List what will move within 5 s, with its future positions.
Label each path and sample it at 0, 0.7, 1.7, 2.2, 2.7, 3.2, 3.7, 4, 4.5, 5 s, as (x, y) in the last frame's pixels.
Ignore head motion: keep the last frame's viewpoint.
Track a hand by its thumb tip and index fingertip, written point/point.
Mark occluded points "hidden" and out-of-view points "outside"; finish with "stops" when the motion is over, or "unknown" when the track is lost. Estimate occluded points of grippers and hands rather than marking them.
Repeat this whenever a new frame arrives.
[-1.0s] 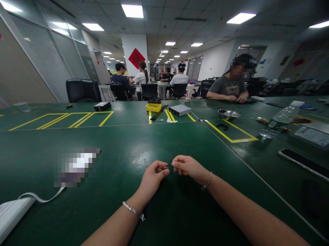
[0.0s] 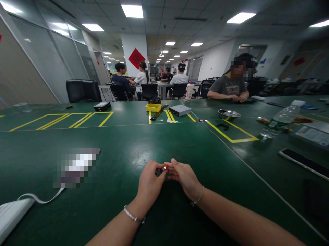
small red cap: (167, 166) (164, 166) hidden hidden (245, 153) (245, 153) (245, 153) (245, 153) (245, 153) (220, 156)
small black and metal switch body: (163, 169) (162, 168) hidden hidden (244, 154) hidden hidden hidden hidden (161, 168)
left hand: (165, 170)/(164, 171) (164, 168)/(162, 170) (165, 175)/(164, 165) (165, 175)/(164, 162) (168, 176)/(164, 163) (167, 177)/(164, 164) (167, 177)/(164, 164) (167, 177)/(165, 164) (168, 175)/(166, 171) (163, 170)/(163, 166)
right hand: (171, 159)/(164, 165) (167, 164)/(162, 167) (246, 151)/(243, 153) (226, 141)/(228, 135) (185, 157)/(183, 152) (238, 151)/(243, 149) (240, 152)/(245, 150) (237, 149)/(238, 149) (164, 172)/(163, 169) (232, 149)/(233, 146)

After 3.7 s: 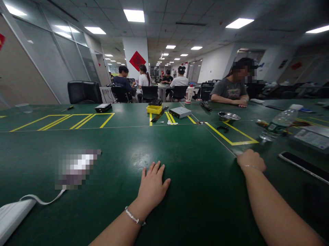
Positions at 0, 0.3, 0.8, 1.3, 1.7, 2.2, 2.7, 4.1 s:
small red cap: (245, 155) (245, 155) (245, 155) (220, 158) (200, 160) (174, 164) (171, 169) (168, 166)
left hand: (169, 179)/(166, 165) (169, 179)/(166, 166) (169, 177)/(168, 173) (164, 172)/(164, 168) (165, 169)/(164, 163) (166, 170)/(169, 168) stops
right hand: (241, 154)/(245, 152) (237, 151)/(238, 152) (165, 174)/(164, 170) (232, 152)/(233, 148) (232, 153)/(230, 154) (175, 165)/(174, 163) (173, 170)/(173, 167) (169, 163)/(166, 166)

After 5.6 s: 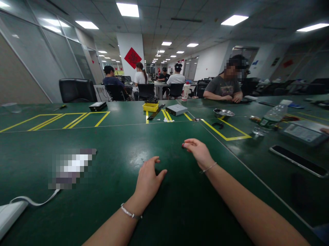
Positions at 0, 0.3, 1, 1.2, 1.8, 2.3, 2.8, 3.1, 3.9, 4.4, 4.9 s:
small red cap: (184, 143) (237, 143) (241, 148) (243, 152) (243, 152) (243, 152) (243, 152) (243, 152) (243, 152) hidden hidden
small black and metal switch body: (183, 146) (236, 144) (240, 150) (242, 152) (242, 152) hidden hidden hidden (164, 168) hidden hidden
left hand: (163, 171)/(159, 158) (162, 171)/(160, 161) (162, 173)/(161, 164) (161, 173)/(160, 161) (164, 175)/(165, 164) (164, 177)/(167, 169) (166, 179)/(171, 171) (167, 179)/(171, 171) (166, 170)/(167, 169) (160, 163)/(163, 169) (160, 163)/(162, 167)
right hand: (184, 145)/(184, 143) (237, 143)/(237, 143) (230, 139)/(232, 136) (183, 150)/(180, 142) (213, 146)/(210, 142) (236, 151)/(234, 150) (238, 151)/(236, 149) (235, 148)/(233, 145) (166, 172)/(162, 167) (228, 146)/(233, 144) (230, 148)/(228, 148)

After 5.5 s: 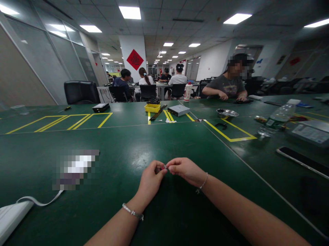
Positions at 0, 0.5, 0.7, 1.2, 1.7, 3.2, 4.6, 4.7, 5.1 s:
small black and metal switch body: (165, 167) (164, 165) (165, 165) (163, 168) (161, 166) hidden hidden hidden (231, 144)
left hand: (165, 170)/(165, 168) (163, 166)/(165, 168) (163, 168)/(164, 167) (165, 170)/(165, 167) (163, 168)/(162, 166) (163, 171)/(163, 165) (166, 177)/(167, 166) stops
right hand: (169, 170)/(168, 167) (169, 165)/(169, 165) (169, 165)/(168, 163) (167, 167)/(166, 164) (166, 167)/(162, 163) unknown

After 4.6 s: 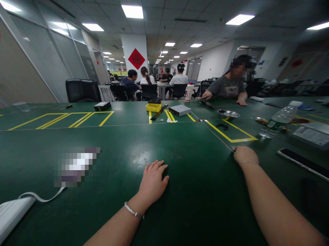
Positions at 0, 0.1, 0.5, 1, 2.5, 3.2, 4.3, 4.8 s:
small red cap: hidden hidden hidden (240, 151) hidden hidden (167, 165) (165, 163)
small black and metal switch body: hidden hidden (232, 145) hidden hidden (170, 167) hidden hidden
left hand: (167, 176)/(168, 166) (167, 176)/(168, 166) (167, 176)/(168, 166) (170, 173)/(170, 171) (168, 168)/(169, 171) (170, 171)/(170, 171) (168, 168)/(168, 171) (166, 166)/(168, 167)
right hand: (236, 152)/(233, 153) (236, 151)/(233, 152) (232, 148)/(230, 146) (171, 174)/(168, 174) (195, 146)/(195, 148) (171, 163)/(171, 166) (168, 162)/(167, 170) (167, 169)/(162, 166)

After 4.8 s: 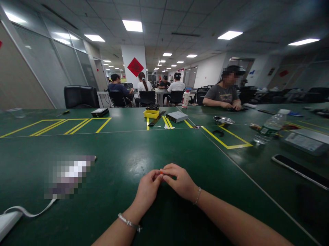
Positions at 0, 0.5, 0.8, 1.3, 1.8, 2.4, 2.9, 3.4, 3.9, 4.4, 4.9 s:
small red cap: (161, 172) (164, 172) (165, 173) (166, 175) (233, 155) (241, 159) stops
small black and metal switch body: hidden hidden hidden hidden (231, 156) (240, 160) (240, 160) hidden hidden hidden hidden
left hand: (163, 174)/(165, 175) (164, 175)/(167, 179) (165, 174)/(166, 179) (165, 175)/(167, 180) (165, 175)/(166, 176) (163, 175)/(164, 172) (164, 180)/(164, 169) (164, 182)/(168, 174) (165, 182)/(169, 176) (165, 176)/(167, 173) (164, 174)/(166, 181)
right hand: (164, 177)/(159, 175) (165, 180)/(162, 177) (165, 180)/(164, 177) (166, 180)/(167, 179) (230, 154)/(235, 156) (201, 153)/(202, 146) (195, 155)/(195, 147) (234, 155)/(240, 157) (241, 158)/(241, 159) (192, 156)/(188, 155) (178, 164)/(175, 155)

